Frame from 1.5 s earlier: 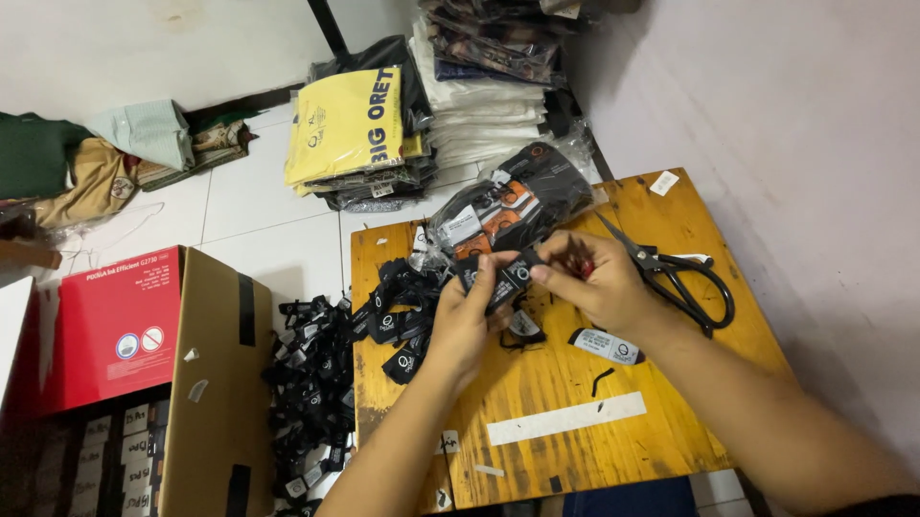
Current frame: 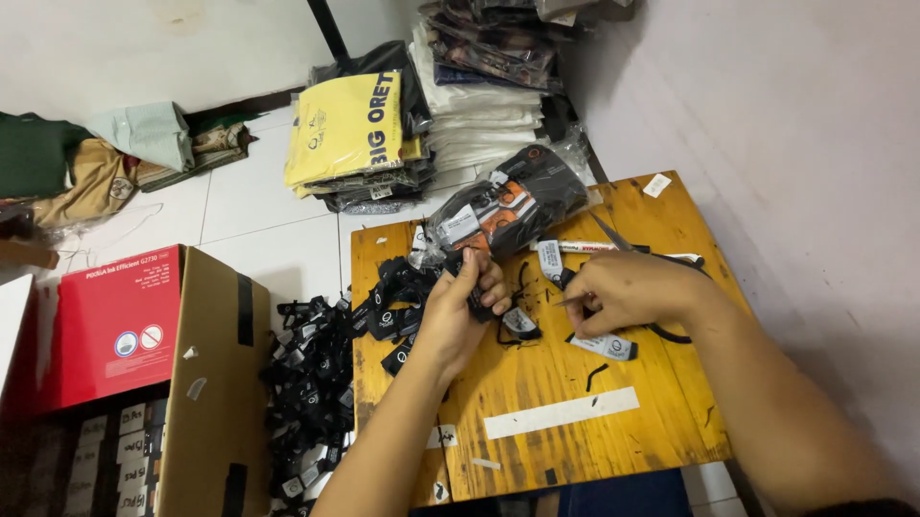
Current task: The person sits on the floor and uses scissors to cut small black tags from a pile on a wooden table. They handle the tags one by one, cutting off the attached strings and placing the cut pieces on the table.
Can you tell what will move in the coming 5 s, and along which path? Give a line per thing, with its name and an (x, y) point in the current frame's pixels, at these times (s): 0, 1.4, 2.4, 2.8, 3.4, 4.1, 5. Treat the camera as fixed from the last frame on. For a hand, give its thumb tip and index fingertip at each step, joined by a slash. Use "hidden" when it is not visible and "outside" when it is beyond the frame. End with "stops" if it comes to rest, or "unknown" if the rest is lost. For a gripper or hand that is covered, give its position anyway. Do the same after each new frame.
stack of black tags: (474, 287) (489, 285) (494, 291) (476, 282) (484, 286) stops
white marker pen: (586, 247) (586, 247) (586, 247) (586, 247) (586, 247) (563, 293) (604, 246)
black and white tag: (604, 346) (515, 328) hidden hidden hidden hidden hidden
black and white tag: (553, 264) (553, 264) (553, 264) (553, 264) (554, 264) (551, 314) (556, 317)
black and white tag: hidden hidden hidden (585, 310) (581, 302) (591, 296) (607, 289)
left hand: (467, 248)/(485, 266) (451, 247)/(542, 276) (490, 261)/(521, 268) (475, 257)/(502, 267) (463, 252)/(502, 269) (472, 254)/(510, 273) (509, 272)/(526, 277)
right hand: (583, 335)/(585, 330) (513, 318)/(504, 300) (512, 311)/(535, 293) (589, 316)/(564, 305) (586, 289)/(578, 269) (595, 320)/(567, 270) (516, 275)/(520, 239)

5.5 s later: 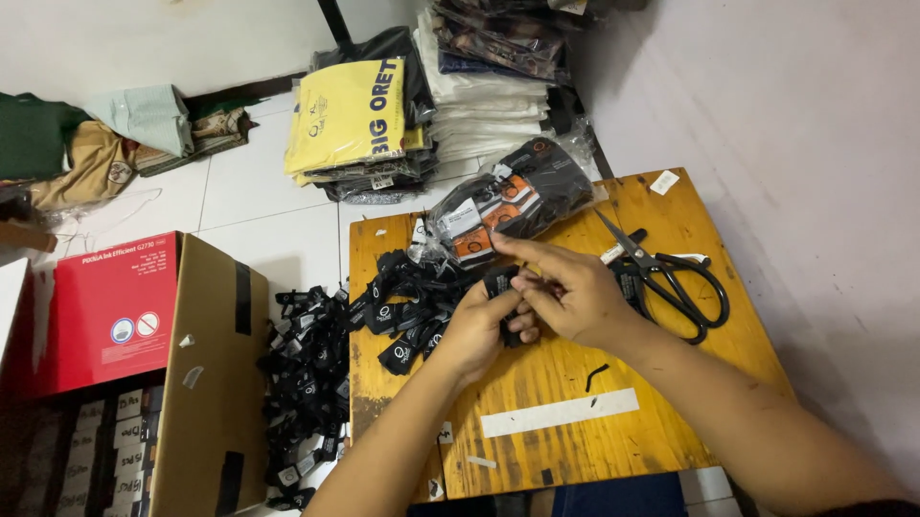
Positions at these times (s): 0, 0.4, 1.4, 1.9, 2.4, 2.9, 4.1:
stack of black tags: (503, 294) (477, 279) (499, 293) (504, 291) (486, 282) (466, 283) (512, 295)
red thread snips: hidden hidden (552, 286) (537, 326) (520, 326) (590, 264) hidden
white marker pen: (620, 248) (620, 248) (620, 248) (620, 248) (620, 248) (564, 286) (611, 248)
black and white tag: (558, 316) (558, 316) (522, 290) hidden hidden hidden hidden
left hand: (527, 289)/(531, 290) (488, 255)/(513, 279) (453, 272)/(519, 289) (468, 287)/(524, 297) (443, 259)/(491, 257) (420, 245)/(464, 253) (494, 281)/(532, 258)
right hand: (515, 282)/(497, 244) (542, 295)/(539, 274) (522, 269)/(525, 257) (506, 293)/(499, 259) (506, 288)/(493, 263) (559, 277)/(553, 255) (509, 285)/(515, 262)

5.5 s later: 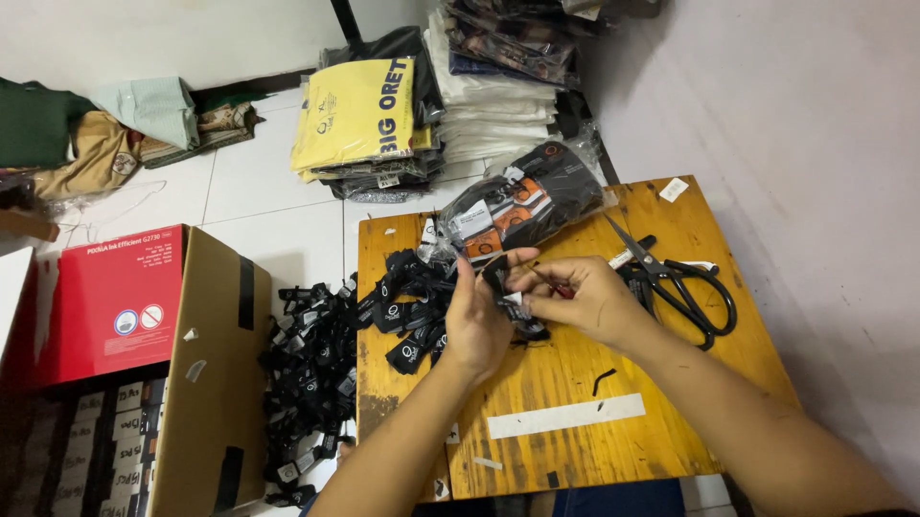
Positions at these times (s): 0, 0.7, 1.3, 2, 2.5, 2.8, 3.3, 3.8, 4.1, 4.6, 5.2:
stack of black tags: (497, 283) (504, 290) (502, 287) (500, 293) (493, 284) (488, 282) (480, 283) stops
red thread snips: (558, 287) (551, 297) (545, 307) (572, 282) (570, 297) (535, 332) (538, 352) (545, 322) (541, 327) (537, 343) (628, 249)
white marker pen: (625, 256) (625, 256) (625, 256) (625, 256) (625, 256) (625, 256) (625, 256) (625, 256) (625, 256) (625, 256) (593, 281)
left hand: (454, 259)/(535, 250) (503, 263)/(536, 250) (498, 264)/(527, 248) (478, 256)/(525, 242) (496, 265)/(512, 236) (495, 265)/(509, 233) (493, 257)/(511, 239) (487, 253)/(502, 232) (494, 257)/(510, 237) (481, 249)/(505, 243) (467, 250)/(502, 258)
right hand: (521, 304)/(513, 286) (522, 295)/(528, 293) (514, 292)/(507, 281) (544, 275)/(533, 269) (520, 313)/(525, 280) (505, 322)/(500, 293) (509, 327)/(507, 327) (515, 304)/(515, 302) (509, 298)/(514, 307) (510, 314)/(506, 319) (615, 288)/(621, 269)

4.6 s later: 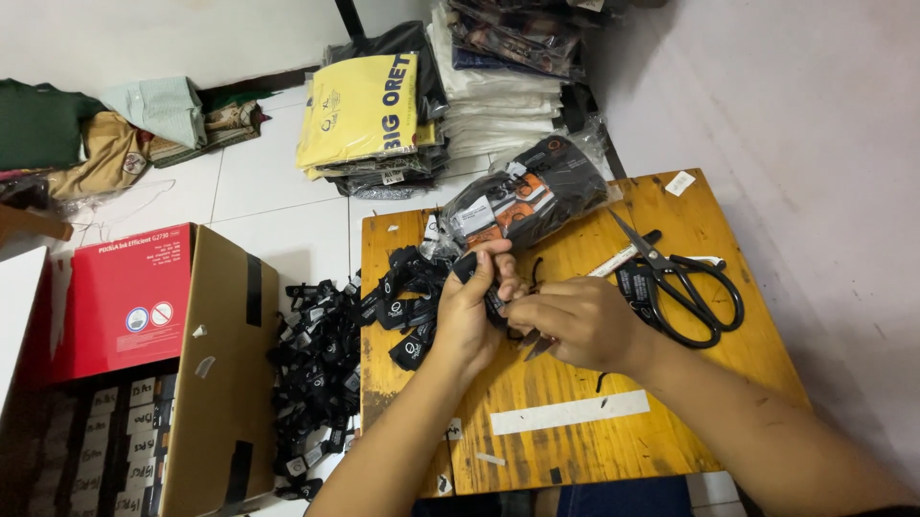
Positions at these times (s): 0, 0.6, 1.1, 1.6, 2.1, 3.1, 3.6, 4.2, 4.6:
stack of black tags: (482, 284) (479, 286) (487, 290) (498, 299) (514, 297) (512, 287) (513, 288) (506, 284) (505, 284)
red thread snips: (540, 345) (634, 247) (626, 281) (569, 285) (559, 280) hidden hidden hidden hidden
white marker pen: (618, 260) (598, 282) (596, 253) stops
black and white tag: (637, 290) (637, 290) (648, 324) (534, 316) (526, 308) hidden hidden hidden hidden
left hand: (483, 249)/(508, 243) (469, 250)/(505, 258) (481, 252)/(514, 264) (445, 257)/(527, 254) (472, 280)/(516, 256) (527, 293)/(526, 256) (496, 277)/(525, 260) (476, 268)/(517, 252) (479, 266)/(520, 249)
right hand: (513, 315)/(509, 320) (621, 287)/(627, 268) (632, 314)/(620, 294) (523, 301)/(509, 288) (523, 290)/(527, 297) (526, 280)/(523, 289) (520, 287)/(524, 285) (530, 280)/(530, 286) (518, 294)/(525, 286)

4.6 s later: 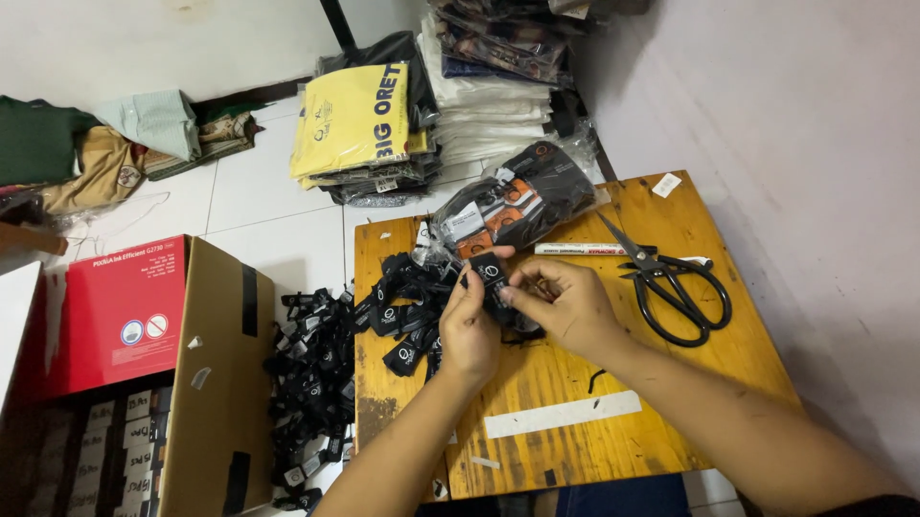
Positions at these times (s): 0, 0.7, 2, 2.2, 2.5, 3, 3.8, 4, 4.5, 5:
stack of black tags: (492, 284) (495, 291) (501, 292) (504, 294) (499, 291) (401, 274) (598, 294) (560, 332) (534, 460) (490, 504)
red thread snips: hidden (538, 284) (543, 284) (541, 285) (547, 284) (555, 283) (574, 288) stops
left hand: (465, 268)/(505, 250) (462, 269)/(497, 256) (475, 261)/(506, 256) (480, 264)/(513, 261) (501, 268)/(522, 268) (393, 241)/(423, 240) (421, 260)/(504, 243) (420, 261)/(475, 247) (550, 473)/(550, 403) (507, 516)/(511, 512)
right hand: (506, 294)/(512, 286) (504, 302)/(507, 295) (513, 288)/(514, 293) (511, 291)/(511, 292) (513, 297)/(518, 299) (536, 302)/(554, 280) (642, 281)/(616, 237) (564, 356)/(551, 310) (539, 434)/(525, 382) outside/(477, 463)

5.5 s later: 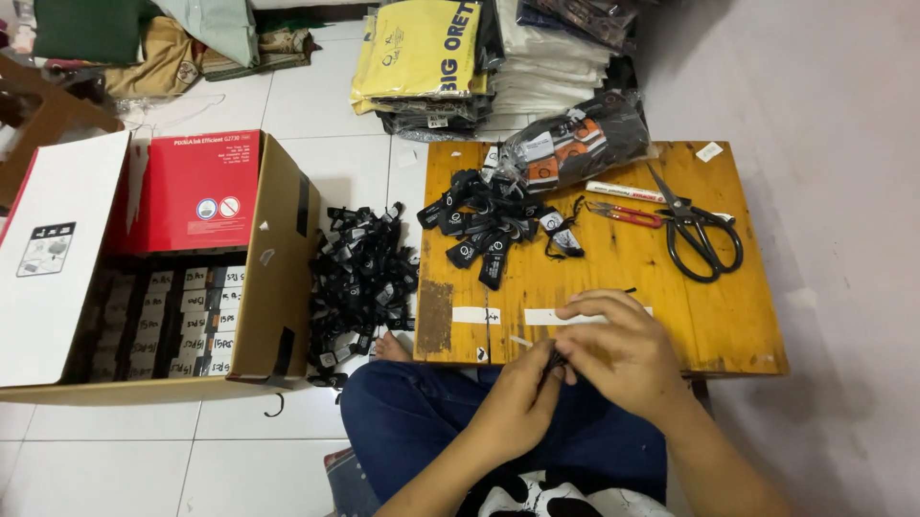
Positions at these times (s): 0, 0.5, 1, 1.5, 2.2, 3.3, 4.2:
stack of black tags: (553, 362) (556, 349) (556, 353) (558, 347) (547, 333) (525, 314) (569, 316)
black string loop: (576, 208) (576, 208) (576, 208) (576, 208) (578, 207) (554, 321) (584, 327)
left hand: (560, 369)/(570, 371) (564, 359)/(578, 355) (538, 324)/(586, 350) (560, 350)/(576, 349) (547, 344)/(551, 349) (526, 313)/(538, 309) (572, 323)/(585, 329)
right hand: (558, 342)/(556, 337) (663, 282)/(726, 231) (546, 403)/(562, 331) (578, 357)/(569, 327) (597, 231)/(584, 218) (587, 329)/(583, 321) (617, 323)/(620, 315)

